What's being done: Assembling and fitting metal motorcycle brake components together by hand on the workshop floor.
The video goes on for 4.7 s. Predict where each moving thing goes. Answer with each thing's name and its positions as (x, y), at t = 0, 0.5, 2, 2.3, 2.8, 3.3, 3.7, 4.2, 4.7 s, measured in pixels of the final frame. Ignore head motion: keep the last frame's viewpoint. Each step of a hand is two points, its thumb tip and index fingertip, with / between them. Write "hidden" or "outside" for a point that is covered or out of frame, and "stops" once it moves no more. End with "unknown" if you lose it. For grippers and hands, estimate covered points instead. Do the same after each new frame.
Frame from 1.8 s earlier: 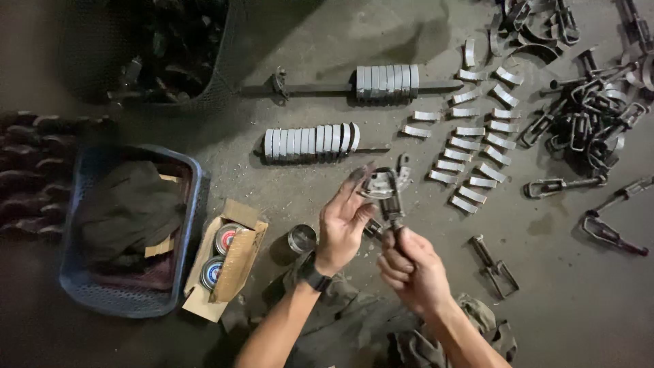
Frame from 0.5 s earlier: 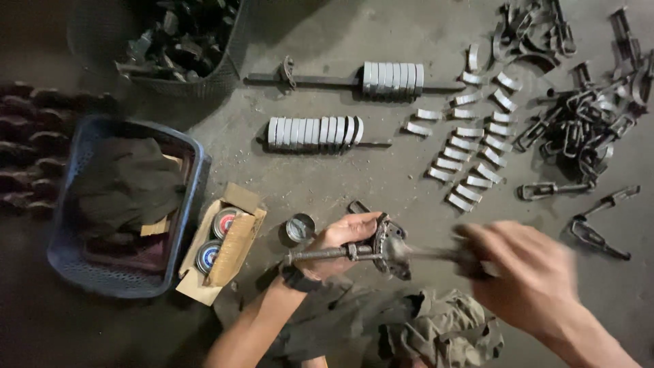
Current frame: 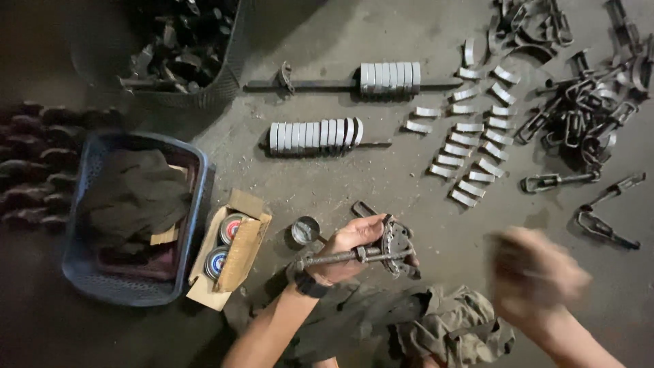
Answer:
brake shoe assembly with screw clamp: (378, 251) (369, 231) (387, 223) (390, 229) (336, 192) (335, 204) (363, 232) (374, 265) (391, 275)
steel loop clamp with long bolt: (526, 274) (535, 304) (433, 254) (436, 257) (470, 265) stops
dark loop clamp with bolt: (364, 211) (364, 211) (364, 211) (364, 211) (364, 211) (359, 197) (437, 288) outside (363, 363)
left hand: (376, 222)/(393, 232) (364, 205)/(387, 211) (372, 232)/(377, 186) (376, 215)/(384, 192) (346, 198)/(337, 178) (350, 208)/(331, 197) (353, 240)/(359, 221) (353, 274)/(363, 264) (381, 282)/(394, 257)
right hand: (489, 248)/(486, 221) (488, 277)/(498, 251) (413, 266)/(408, 271) (420, 267)/(414, 272) (423, 248)/(427, 229) (374, 220)/(374, 206) (452, 264)/(439, 246) (403, 355)/(392, 335) (414, 363)/(394, 359)

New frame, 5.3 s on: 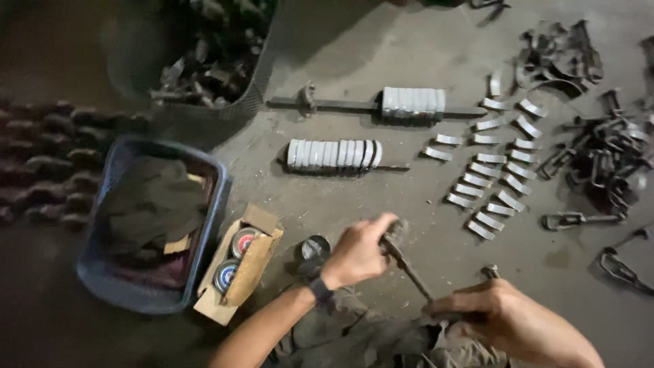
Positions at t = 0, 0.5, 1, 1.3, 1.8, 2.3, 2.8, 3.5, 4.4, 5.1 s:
brake shoe assembly with screw clamp: (399, 251) (397, 224) (402, 209) (393, 210) (350, 202) (349, 206) (179, 36) hidden hidden hidden
dark loop clamp with bolt: (455, 315) (433, 267) (421, 281) (414, 278) (383, 226) (379, 226) (374, 227) (389, 226) (382, 234) (382, 234)
dark screw clamp with hex bolt: (623, 273) (623, 273) (623, 273) (623, 273) (623, 273) (623, 273) (623, 273) (623, 273) (638, 305) (515, 265)
left hand: (385, 249)/(395, 222) (381, 235)/(396, 184) (374, 234)/(383, 227) (396, 244)/(406, 245) (328, 216)/(329, 197) (320, 214)/(324, 198) (166, 60)/(166, 54) (421, 199)/(383, 195) (419, 259)/(414, 233) (473, 287)/(497, 298)
right hand: (454, 334)/(434, 312) (411, 267)/(420, 252) (427, 258)/(399, 262) (418, 263)/(393, 264) (383, 230)/(390, 220) (366, 234)/(371, 213) (358, 257)/(356, 239) (409, 224)/(405, 214) outside (545, 226)/(517, 209)

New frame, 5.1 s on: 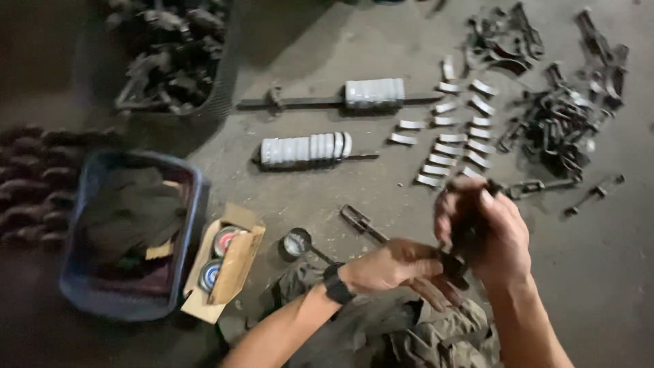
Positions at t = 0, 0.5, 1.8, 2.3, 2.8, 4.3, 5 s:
dark screw clamp with hex bolt: (465, 235) (381, 199) (286, 174) (336, 187) (333, 200) (329, 211) (372, 251)
curved brake shoe with pale lining: (346, 145) (346, 145) (336, 216) (316, 205) (331, 213) (320, 220) (338, 238)
rusty curved metal strip: hidden hidden hidden hidden hidden (383, 202) (343, 245)
left hand: (436, 264)/(459, 271) (364, 229)/(383, 231) (288, 212)/(293, 173) (313, 219)/(312, 202) (316, 216)/(326, 197) (302, 223)/(316, 203) (315, 249)/(335, 221)
right hand: (487, 196)/(462, 185) (387, 182)/(381, 172) (348, 246)/(354, 246) (340, 184)/(331, 153) (324, 212)/(322, 187) (401, 211)/(411, 205) (351, 270)/(361, 255)

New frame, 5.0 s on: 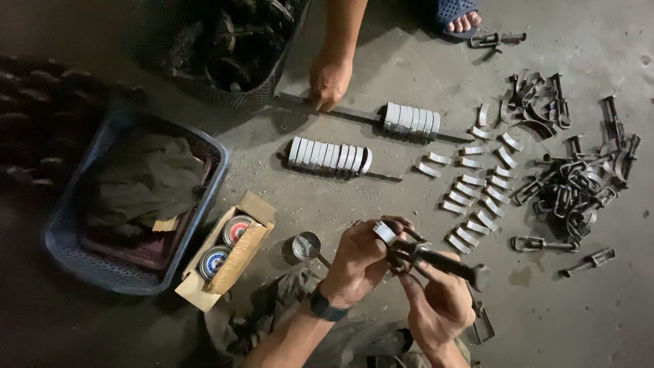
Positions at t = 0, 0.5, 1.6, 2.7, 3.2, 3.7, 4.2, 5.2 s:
dark screw clamp with hex bolt: (434, 260) (443, 269) (426, 233) (417, 213) (422, 218) (432, 228) (426, 223) (359, 215)
curved brake shoe with pale lining: (391, 241) (394, 246) (398, 244) (389, 225) (390, 227) (388, 224) (387, 220) (361, 231)
rusty curved metal strip: (405, 248) (398, 244) (400, 245) (389, 224) (390, 226) (385, 219) (386, 216) (362, 234)
left hand: (382, 245)/(401, 224) (388, 253)/(396, 233) (376, 228)/(409, 228) (367, 219)/(391, 209) (372, 223)/(391, 216) (379, 227)/(390, 210) (380, 222)/(395, 213) (350, 219)/(360, 208)
right hand: (403, 274)/(420, 262) (405, 270)/(419, 269) (427, 237)/(437, 212) (407, 227)/(417, 204) (413, 237)/(425, 192) (400, 241)/(411, 235) (401, 239)/(409, 231) (609, 238)/(612, 240)

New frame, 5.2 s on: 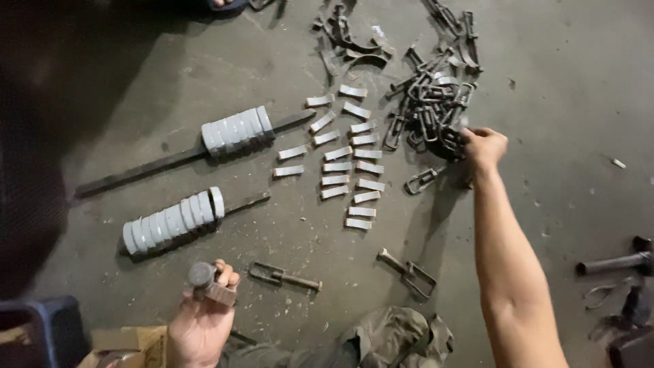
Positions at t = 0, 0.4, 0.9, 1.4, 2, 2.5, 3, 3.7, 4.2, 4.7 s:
dark screw clamp with hex bolt: (204, 279) (216, 260) (200, 275) (219, 295) (191, 320) (202, 319) (214, 324) (231, 305) (250, 286) (250, 260)
curved brake shoe with pale lining: (217, 293) (199, 278) (188, 310) (185, 321) (199, 313) (203, 304) (192, 315) (199, 306) (199, 302) (207, 294)
rusty curved metal strip: (220, 295) (203, 298) (174, 302) hidden hidden hidden hidden hidden hidden hidden
curved steel band: (463, 133) (372, 197) (216, 316) (175, 314) (186, 303) (193, 295) (182, 306) (191, 298) (190, 296) (198, 284)
left hand: (187, 297)/(209, 265) (201, 287)/(212, 274) (156, 323)/(183, 290) (168, 327)/(191, 298) (178, 319)/(195, 301) (182, 311)/(199, 292) (174, 319)/(198, 294) (176, 313)/(206, 283) (186, 310)/(204, 282) (197, 292)/(210, 275)
right hand: (469, 127)/(473, 126) (378, 215)/(383, 204) (237, 341)/(240, 321) (204, 338)/(210, 324) outside/(151, 343) outside/(132, 364) outside/(175, 346) (206, 326)/(213, 311) (239, 322)/(241, 298) (238, 304)/(232, 292)

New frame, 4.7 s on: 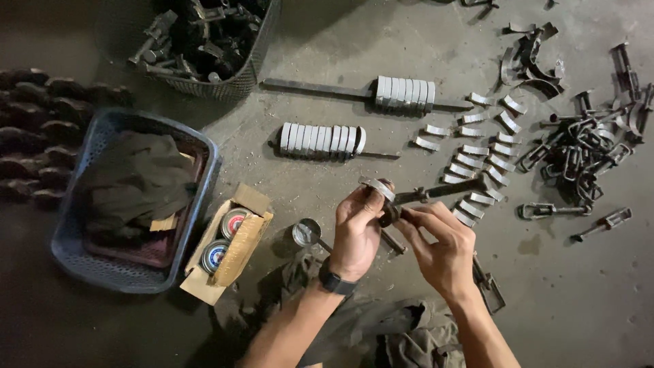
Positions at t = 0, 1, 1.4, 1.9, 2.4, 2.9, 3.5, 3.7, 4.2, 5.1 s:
steel loop clamp with long bolt: (487, 285) (487, 285) (487, 285) (487, 285) (487, 285) (503, 297) (533, 311) (548, 318) (580, 342) (587, 363)
dark screw clamp with hex bolt: (434, 191) (433, 245) (429, 222) (431, 233) (359, 208) (361, 248) (372, 280) (374, 281) (375, 284) (370, 288)
curved brake shoe with pale lining: (381, 200) (403, 223) (403, 200) (413, 207) (377, 183) (402, 239) (422, 272) (424, 273) (424, 275) (419, 279)
curved steel band: (378, 189) (416, 219) (413, 195) (420, 213) (378, 192) (391, 244) (411, 279) (412, 279) (412, 280) (408, 285)
left hand: (377, 194)/(388, 188) (422, 234)/(415, 220) (396, 220)/(395, 187) (421, 227)/(430, 177) (362, 181)/(375, 175) (377, 214)/(404, 223) (406, 248)/(429, 257) (404, 255)/(427, 256) (403, 257)/(423, 256) (398, 262)/(420, 258)
right hand: (402, 221)/(404, 209) (452, 250)/(453, 275) (449, 241)/(454, 235) (442, 251)/(430, 270) (422, 235)/(425, 226) (493, 298)/(484, 285) (497, 297)/(517, 294) (508, 290)/(502, 272) (490, 287)/(506, 291) (520, 322)/(518, 298)

